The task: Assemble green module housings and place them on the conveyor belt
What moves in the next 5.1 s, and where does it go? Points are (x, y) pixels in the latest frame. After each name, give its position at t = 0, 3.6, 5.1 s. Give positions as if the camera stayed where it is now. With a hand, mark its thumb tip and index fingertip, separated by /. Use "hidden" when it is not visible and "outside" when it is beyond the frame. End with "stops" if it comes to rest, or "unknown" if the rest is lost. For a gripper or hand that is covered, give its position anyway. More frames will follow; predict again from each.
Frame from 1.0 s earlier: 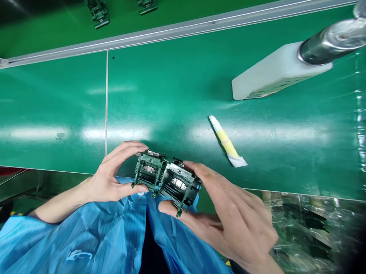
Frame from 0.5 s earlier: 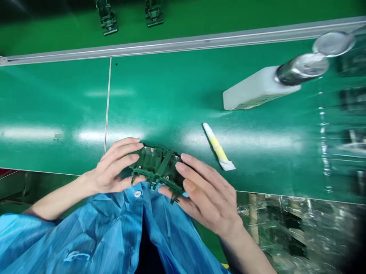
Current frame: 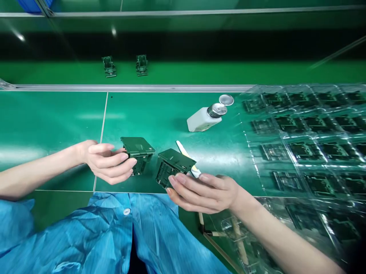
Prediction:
green module housing: (109, 66) (133, 68) (125, 148)
green module housing: (142, 65) (142, 65) (142, 144)

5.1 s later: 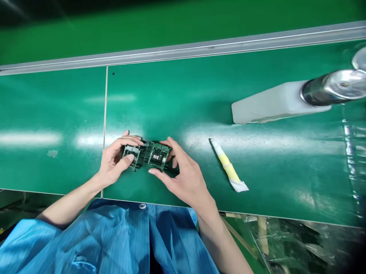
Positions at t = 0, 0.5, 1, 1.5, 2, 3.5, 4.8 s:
green module housing: (132, 156) (134, 157) (148, 173) (148, 173) (135, 156) (144, 186) (151, 192)
green module housing: (157, 155) (162, 160) (169, 185) (175, 195) (157, 162) (171, 192) outside
left hand: (136, 153)/(138, 148) (125, 168)/(126, 132) (157, 188)/(165, 154) (184, 183)/(182, 176) (128, 170)/(128, 137) (137, 196)/(146, 164) (125, 194)/(138, 236)
right hand: (151, 164)/(163, 135) (152, 171)/(164, 145) (158, 189)/(173, 162) (168, 192)/(178, 173) (153, 172)/(163, 146) (158, 203)/(174, 169) outside

